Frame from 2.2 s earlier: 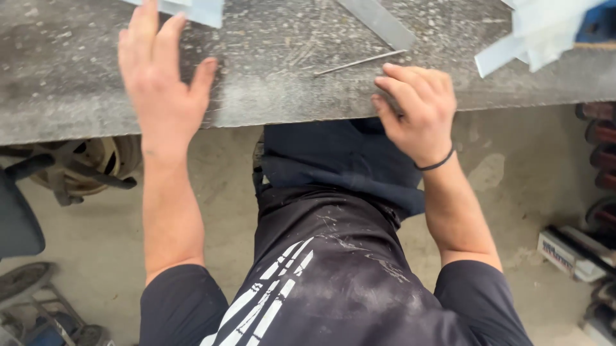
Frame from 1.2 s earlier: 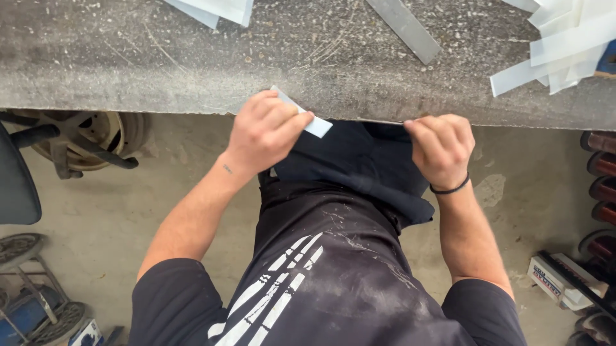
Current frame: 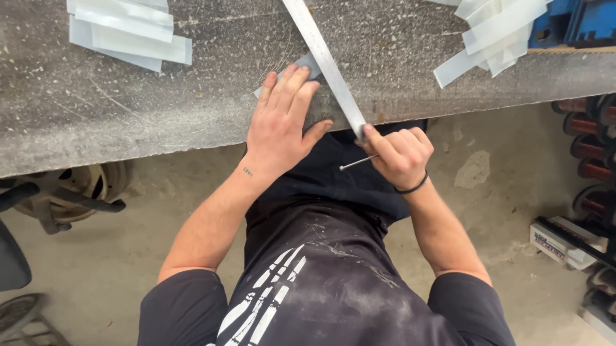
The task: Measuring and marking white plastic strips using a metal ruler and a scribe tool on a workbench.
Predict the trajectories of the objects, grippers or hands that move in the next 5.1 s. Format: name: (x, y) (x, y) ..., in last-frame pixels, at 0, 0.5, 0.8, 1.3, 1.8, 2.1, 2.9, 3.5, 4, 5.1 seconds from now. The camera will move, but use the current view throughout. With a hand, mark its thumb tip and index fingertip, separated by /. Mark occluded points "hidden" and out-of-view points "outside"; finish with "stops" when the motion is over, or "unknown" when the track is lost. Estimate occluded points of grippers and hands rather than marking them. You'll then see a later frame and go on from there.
short steel ruler: (320, 50) (316, 56) (326, 52) (321, 54) (323, 55) (323, 55) (322, 58) (320, 68) (324, 79) (316, 92)
long metal scribe nail: (371, 158) (349, 167) (409, 133) (385, 66) (354, 98) (366, 91) (381, 26) (372, 29) (376, 37) (368, 61)
translucent white plastic strip: (290, 76) (296, 64) (305, 53) (301, 56) (294, 60) stops
left hand: (328, 122)/(313, 81) (330, 123)/(322, 72) (340, 119)/(329, 74) (344, 118)/(328, 62) (342, 124)/(329, 66) (343, 123)/(326, 55) (341, 125)/(325, 58) (339, 124)/(325, 62) (339, 122)/(322, 64) (333, 118)/(314, 62)
right hand: (361, 137)/(364, 125) (341, 148)/(340, 136) (425, 111)/(391, 100) (355, 47)/(354, 29) (345, 76)/(335, 63) (348, 67)/(343, 47) (343, 24)/(348, 27) (339, 31)/(353, 30) (333, 36)/(340, 41) (334, 59)/(342, 56)

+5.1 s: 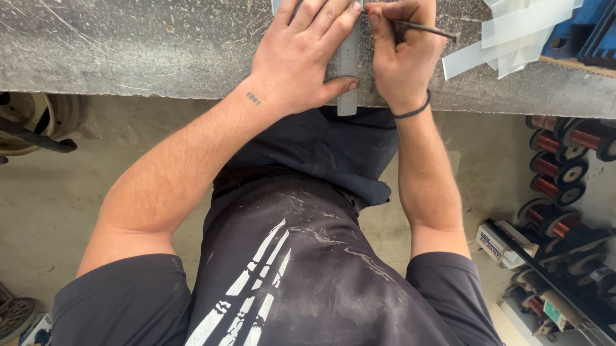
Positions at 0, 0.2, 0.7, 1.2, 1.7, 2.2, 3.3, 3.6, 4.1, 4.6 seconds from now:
short steel ruler: (347, 46) (349, 43) (353, 28) (347, 24) outside outside stops
long metal scribe nail: (412, 25) (426, 9) outside (412, 15) (350, 113) outside (435, 5) stops
translucent white plastic strip: (308, 4) (308, 4) (308, 4) (308, 4) (281, 15) (270, 89) (337, 139) (336, 140) (340, 138) (342, 142)
left hand: (350, 84)/(350, 7) (351, 85)/(352, 6) (354, 87)/(358, 5) (353, 84)/(356, 1) (325, 78)/(320, 8) (300, 110)/(305, 104) (343, 142)/(347, 130) (338, 145)/(344, 133) (353, 146)/(348, 141) (370, 147)/(373, 142)
right hand: (374, 10)/(385, 10) outside outside (383, 3)/(397, 7) (365, 88)/(356, 71) (404, 43)/(422, 13) (351, 135)/(358, 134) (347, 139)/(359, 142) (361, 146)/(379, 150) (374, 152)/(385, 153)

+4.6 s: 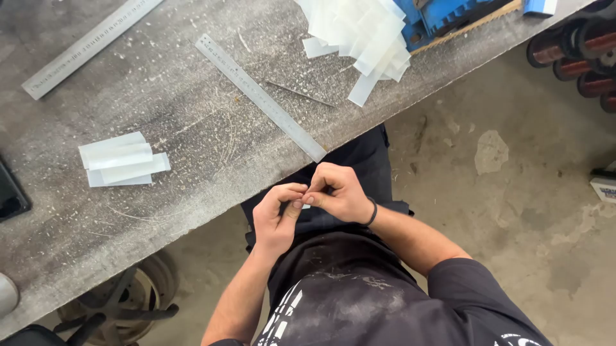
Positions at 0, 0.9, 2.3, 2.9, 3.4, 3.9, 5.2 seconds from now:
short steel ruler: (260, 98) (260, 98) (260, 98) (260, 98) (260, 98) (258, 100) (250, 133)
translucent white plastic strip: hidden hidden (131, 179) (181, 211) (172, 232) (139, 194) (139, 194)
left hand: (301, 198)/(300, 195) (298, 206)/(283, 207) (186, 197)/(149, 184) (214, 228)/(204, 218) (169, 234)/(168, 231) (130, 183)/(124, 203) (250, 167)/(235, 151)
right hand: (305, 199)/(315, 194) (294, 208)/(302, 203) (313, 142)/(304, 130) (297, 176)/(282, 165) (293, 179)/(280, 168) (293, 183)/(286, 168) (273, 212)/(260, 187)

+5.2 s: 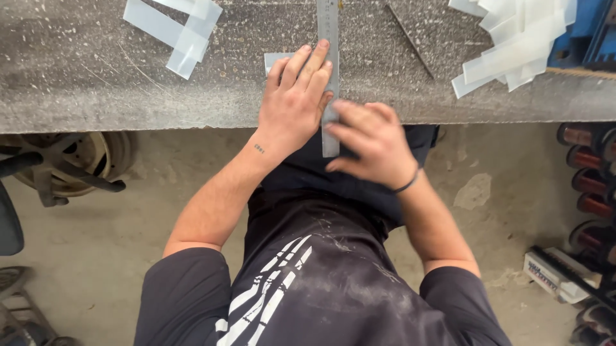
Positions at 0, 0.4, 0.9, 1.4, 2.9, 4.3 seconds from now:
short steel ruler: (329, 53) (331, 62) (333, 63) (331, 73) (328, 80) (327, 83)
long metal scribe nail: (410, 40) (412, 42) (421, 40) (411, 47) (393, 53) (395, 55)
left hand: (330, 94)/(328, 65) (328, 92)/(329, 63) (340, 103)/(334, 60) (336, 100)/(332, 59) (330, 101)/(326, 64) (329, 101)/(325, 64)
right hand: (329, 155)/(336, 122) (427, 72)/(436, 60) (432, 62)/(442, 55) (431, 58)/(432, 54) (347, 49)/(349, 49) (345, 49)/(354, 55)

